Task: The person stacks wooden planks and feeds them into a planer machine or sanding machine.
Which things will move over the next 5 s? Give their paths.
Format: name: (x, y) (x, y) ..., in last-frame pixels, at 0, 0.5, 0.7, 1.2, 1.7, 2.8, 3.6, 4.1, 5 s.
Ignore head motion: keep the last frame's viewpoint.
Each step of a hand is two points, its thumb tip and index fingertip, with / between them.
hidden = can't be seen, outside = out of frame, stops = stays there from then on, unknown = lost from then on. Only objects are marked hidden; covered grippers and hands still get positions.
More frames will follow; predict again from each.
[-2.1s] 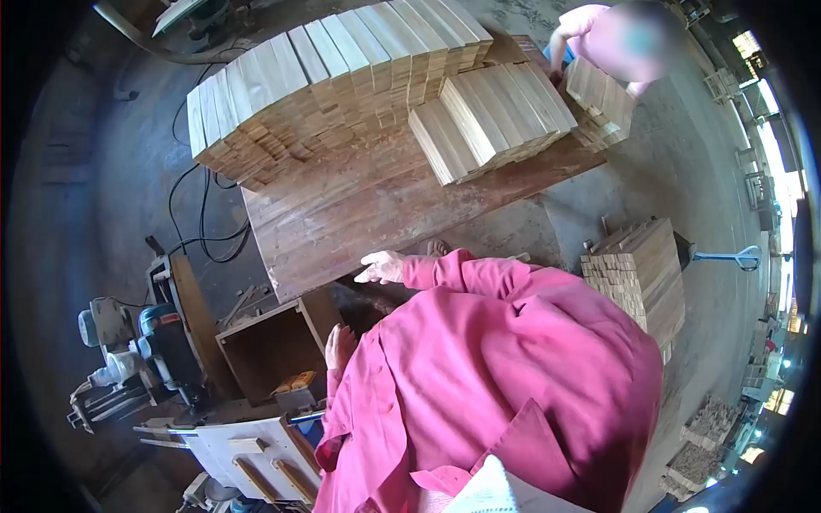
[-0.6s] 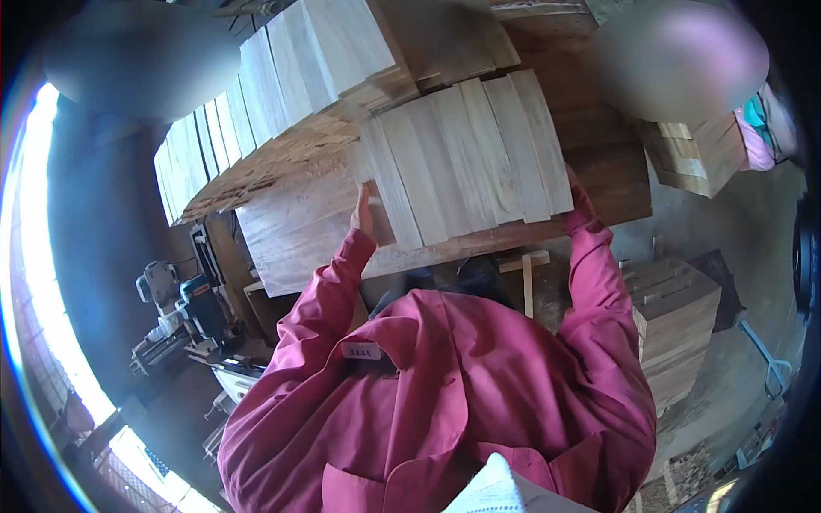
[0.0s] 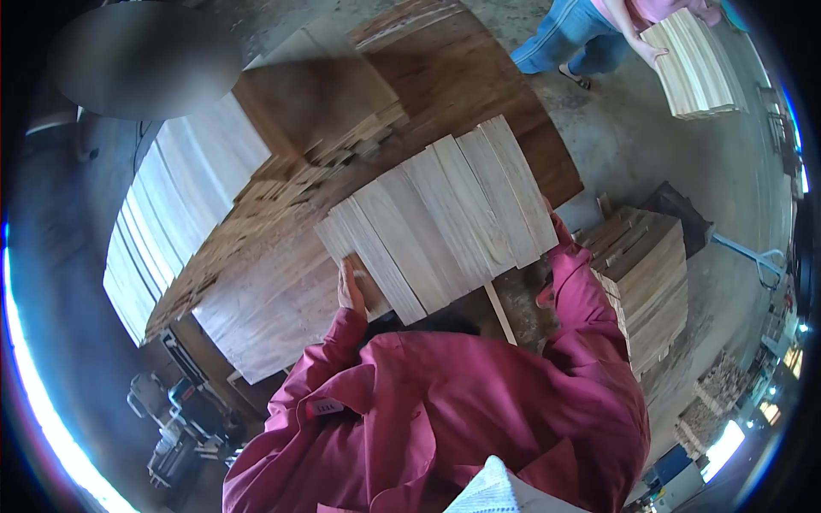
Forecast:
stack of short wooden planks: (439, 218) (499, 172) (498, 156) (493, 144) (520, 51) stops
left hand: (341, 260)/(356, 252) (394, 207)/(401, 206) (405, 189)/(412, 190) (392, 202)/(399, 203) (316, 307)/(324, 297) (424, 412)/(436, 404) (409, 379)/(422, 363) (463, 426)/(467, 411) (518, 400)/(516, 389)
right hand: (536, 179)/(513, 167) (590, 143)/(573, 135) (590, 130)/(576, 124) (597, 142)/(585, 137) (562, 263)/(549, 264) (312, 453)/(307, 453) (324, 491)/(316, 498) (330, 493)/(315, 494) (317, 480)/(307, 488)

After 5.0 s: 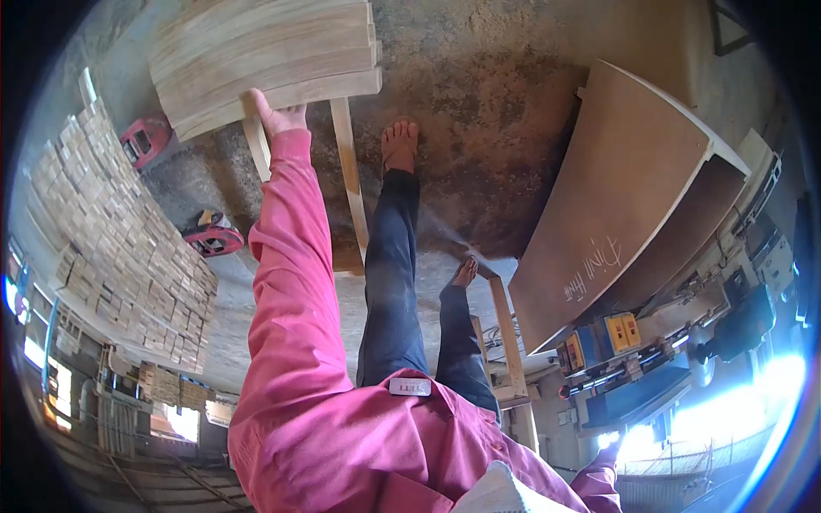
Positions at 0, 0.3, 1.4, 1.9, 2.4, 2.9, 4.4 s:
bundle of wooden planks: (280, 99) (325, 179) (665, 470) (676, 432) (666, 417) (648, 428) (665, 401)
left hand: (252, 92)/(265, 79) (305, 166)/(323, 157) (651, 483)/(674, 493) (678, 430)/(687, 436) (677, 419)/(684, 420) (657, 438)/(669, 434) (735, 381)/(738, 360)
right hand: (616, 418)/(636, 418) (612, 414)/(634, 413) (610, 504)/outside (658, 441)/(671, 440) (654, 434)/(666, 425) (637, 439)/(651, 431) (634, 433)/(654, 431)

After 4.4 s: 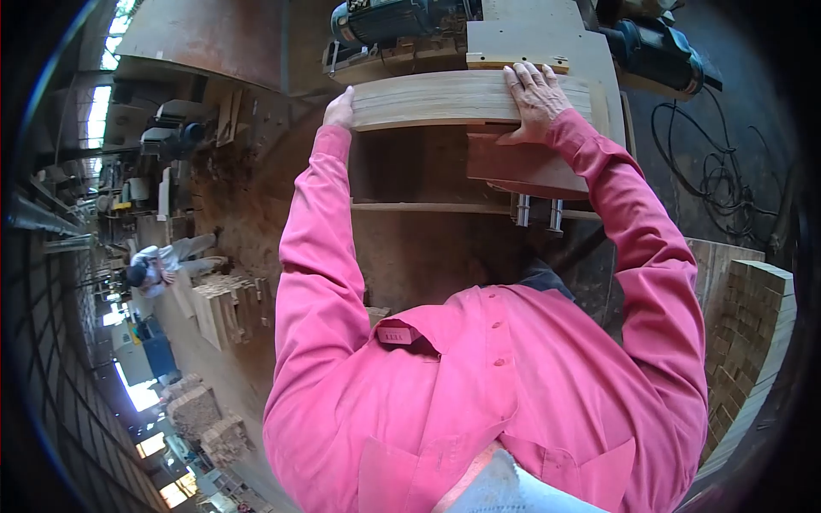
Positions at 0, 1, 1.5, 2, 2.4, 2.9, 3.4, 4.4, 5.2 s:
bundle of wooden planks: (468, 99) (472, 39) outside outside outside (501, 25) (500, 66) (522, 76) (506, 93)
bundle of short wooden planks: hidden hidden hidden outside (410, 141) (376, 217) (363, 233) (716, 285) (710, 291)
left hand: (349, 86)/(354, 92) (418, 68)/(417, 23) (419, 7)/outside (419, 10)/outside (428, 168)/(386, 141) (400, 242)/(362, 225) (389, 250)/(344, 236) (510, 99)/(515, 45) (433, 71)/(443, 84)
right hand: (504, 139)/(510, 66) (504, 67)/(508, 14) (494, 3)/outside outside (496, 4)/outside (499, 54)/(495, 4) (514, 89)/(501, 40) (702, 274)/(721, 305) (506, 125)/(507, 65)

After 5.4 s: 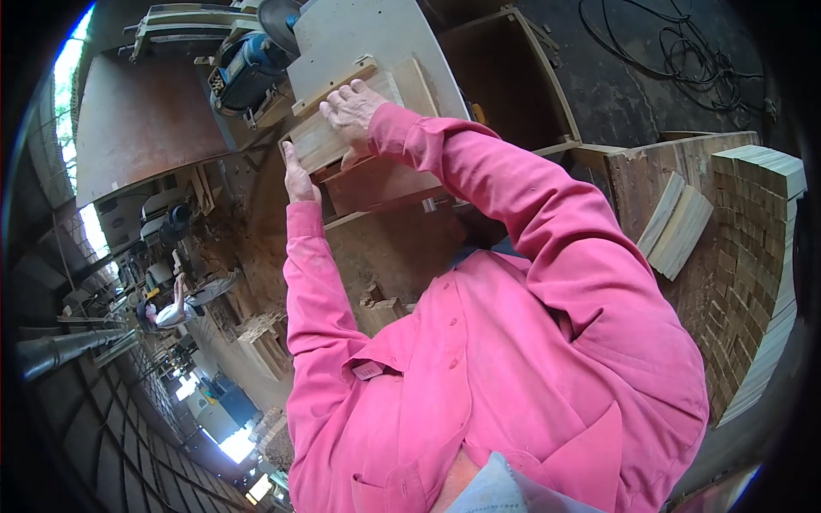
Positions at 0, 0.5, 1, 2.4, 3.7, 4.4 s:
bundle of wooden planks: (344, 123) (349, 125) (342, 116) outside (330, 109) (584, 301)
left hand: (283, 145)/(301, 138) (278, 152)/(301, 135) (316, 243)/(323, 234) (404, 319)/(404, 321) (400, 325)/(399, 323) (570, 295)/(574, 268)
right hand: (348, 162)/(326, 102) (353, 173)/(322, 107) (343, 155)/(311, 100) (297, 26)/outside (334, 149)/(310, 106) (585, 332)/(588, 302)

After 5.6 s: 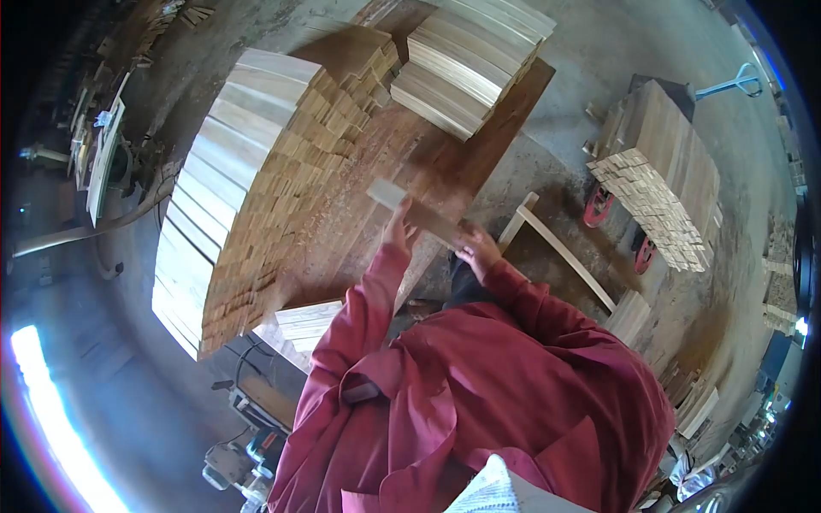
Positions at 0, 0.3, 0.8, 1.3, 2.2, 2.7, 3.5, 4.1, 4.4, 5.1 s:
bundle of wooden planks: (418, 214) (433, 144) (421, 121) stops
bundle of short wooden planks: (309, 324) (309, 324) (309, 324) (309, 324) (325, 311) (312, 316) (399, 175) (416, 146) (410, 136) (401, 144)
left hand: (405, 200)/(409, 204) (421, 128)/(422, 135) (419, 104)/(420, 117) (399, 156)/(386, 161) (317, 330)/(329, 338) (305, 332)/(322, 327) (382, 222)/(379, 217) (401, 130)/(405, 139) (390, 121)/(408, 128) (397, 124)/(411, 127)
right hand: (456, 235)/(456, 224) (469, 157)/(472, 161) (448, 134)/(458, 130) (454, 150)/(473, 152) (349, 330)/(334, 290) (343, 330)/(311, 298) (427, 209)/(435, 180) (447, 163)/(445, 157) (435, 143)/(436, 141) (516, 109)/(511, 105)

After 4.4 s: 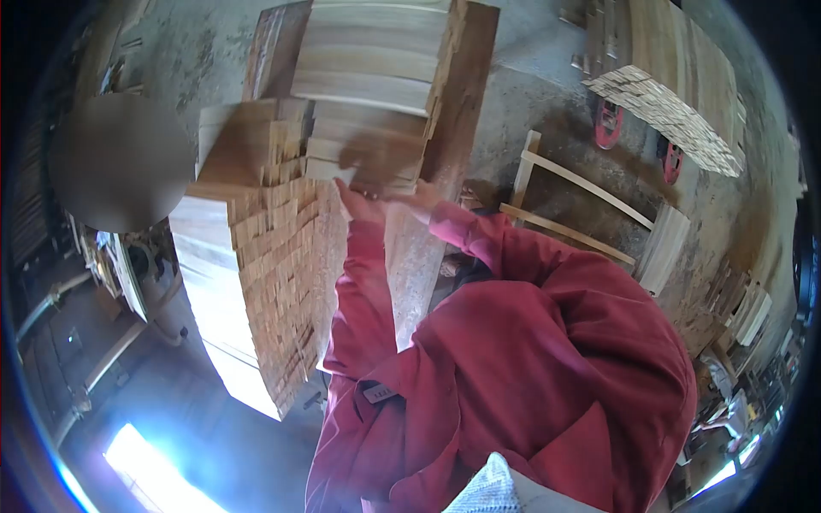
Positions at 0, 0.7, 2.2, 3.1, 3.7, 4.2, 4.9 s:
bundle of wooden planks: (364, 154) (364, 154) (354, 163) (354, 170) (352, 164) stops
bundle of short wooden planks: (362, 174) (359, 180) (347, 181) (350, 189) (353, 180) stops
left hand: (332, 177)/(356, 166) (338, 180)/(358, 164) (345, 182)/(364, 172) (351, 186)/(368, 178) (350, 197)/(368, 195) (415, 288)/(380, 275) (430, 322)/(404, 303)
right hand: (381, 198)/(385, 181) (464, 95)/(459, 83) outside outside outside (556, 192)/(559, 177) (556, 340)/(555, 327)

